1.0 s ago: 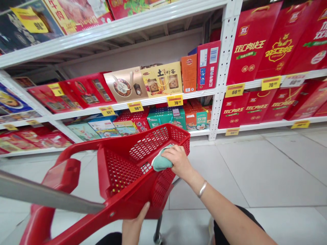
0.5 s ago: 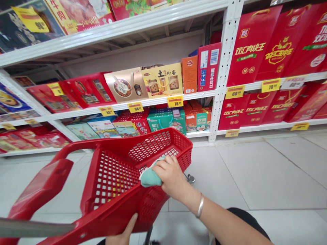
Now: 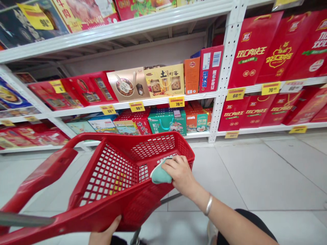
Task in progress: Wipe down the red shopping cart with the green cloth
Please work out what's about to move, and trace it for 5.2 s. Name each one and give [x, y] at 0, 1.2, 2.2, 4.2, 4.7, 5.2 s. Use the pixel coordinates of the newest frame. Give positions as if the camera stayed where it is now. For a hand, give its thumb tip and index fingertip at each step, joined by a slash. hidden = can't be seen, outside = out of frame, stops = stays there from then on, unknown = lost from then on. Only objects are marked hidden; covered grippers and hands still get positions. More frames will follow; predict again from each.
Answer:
red shopping cart: [125, 182] [134, 174] [135, 182] hidden [139, 185] [149, 182]
green cloth: [161, 173] [128, 185] [185, 193] outside [210, 240] [137, 232]
left hand: [117, 212]/[110, 209] [124, 203]/[121, 198] [110, 222]/[101, 216] unknown
right hand: [168, 169]/[161, 169] [140, 183]/[128, 177] [199, 197]/[183, 188] outside/[171, 241] [226, 241]/[203, 227] [149, 229]/[135, 226]

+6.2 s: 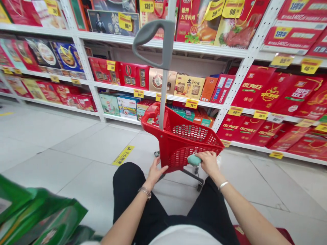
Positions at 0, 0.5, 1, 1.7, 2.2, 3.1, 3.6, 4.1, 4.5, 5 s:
red shopping cart: [179, 142] [186, 137] [186, 140] [182, 146] [181, 148] [178, 148] [170, 150] [165, 149] [167, 150] [166, 151]
green cloth: [194, 160] [183, 140] [179, 141] [208, 149] [171, 155] [167, 159] [188, 160] [187, 147] [148, 151] [190, 152]
left hand: [165, 166]/[161, 158] [169, 130]/[166, 126] [170, 139]/[166, 134] [161, 145]/[157, 144] [154, 149]/[152, 146] [150, 146]/[149, 145] [139, 146]/[138, 145] [129, 145]/[128, 146] [129, 149]/[129, 149] [132, 150]/[131, 150]
right hand: [203, 159]/[194, 155] [191, 145]/[184, 137] [183, 140]/[178, 134] [212, 150]/[207, 143] [175, 152]/[169, 146] [171, 157]/[165, 152] [190, 158]/[184, 155] [193, 148]/[187, 141] [155, 149]/[149, 144] [194, 152]/[187, 147]

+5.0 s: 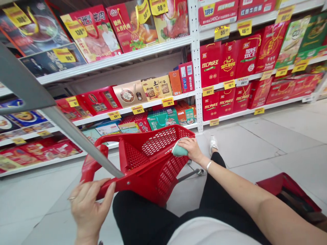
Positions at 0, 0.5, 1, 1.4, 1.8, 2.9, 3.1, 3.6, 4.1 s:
green cloth: [180, 149] [183, 140] [143, 171] [181, 150] [198, 133] [176, 153] [186, 146] [182, 141] [160, 165]
left hand: [112, 182]/[111, 182] [115, 180]/[113, 181] [122, 179]/[120, 179] stops
right hand: [183, 147]/[176, 145] [189, 141]/[181, 136] [148, 166]/[138, 165] [185, 149]/[177, 146] [203, 136]/[196, 131] [179, 151]/[171, 149] [190, 144]/[182, 142] [187, 143]/[179, 139] [164, 160]/[155, 159]

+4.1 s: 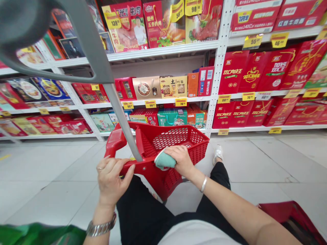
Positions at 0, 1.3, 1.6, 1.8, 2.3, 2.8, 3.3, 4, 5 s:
red shopping cart: [162, 157] [161, 156] [159, 156] [156, 156] [155, 155] [158, 156] stops
green cloth: [166, 160] [162, 166] [170, 161] [184, 154] [184, 153] [153, 172] [182, 160] [177, 148] [179, 152]
left hand: [132, 163]/[131, 163] [125, 162]/[126, 162] [120, 160]/[120, 162] [116, 159]/[115, 162] [115, 158]/[115, 162] [117, 157]/[117, 161] stops
right hand: [171, 157]/[162, 154] [164, 165]/[157, 165] [171, 160]/[165, 160] [186, 152]/[180, 150] [190, 153]/[183, 149] [151, 175]/[148, 177] [182, 159]/[178, 162] [183, 146]/[175, 143] [182, 150]/[175, 147]

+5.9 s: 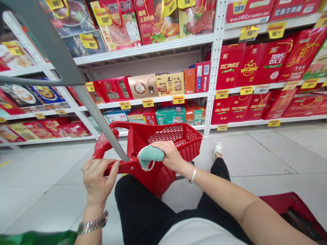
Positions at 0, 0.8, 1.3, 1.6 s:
green cloth: [151, 155] [167, 155] [189, 145] [180, 152]
right hand: [159, 153]/[149, 149] [173, 152]/[165, 149] [194, 143]/[187, 140] [187, 150]/[178, 146]

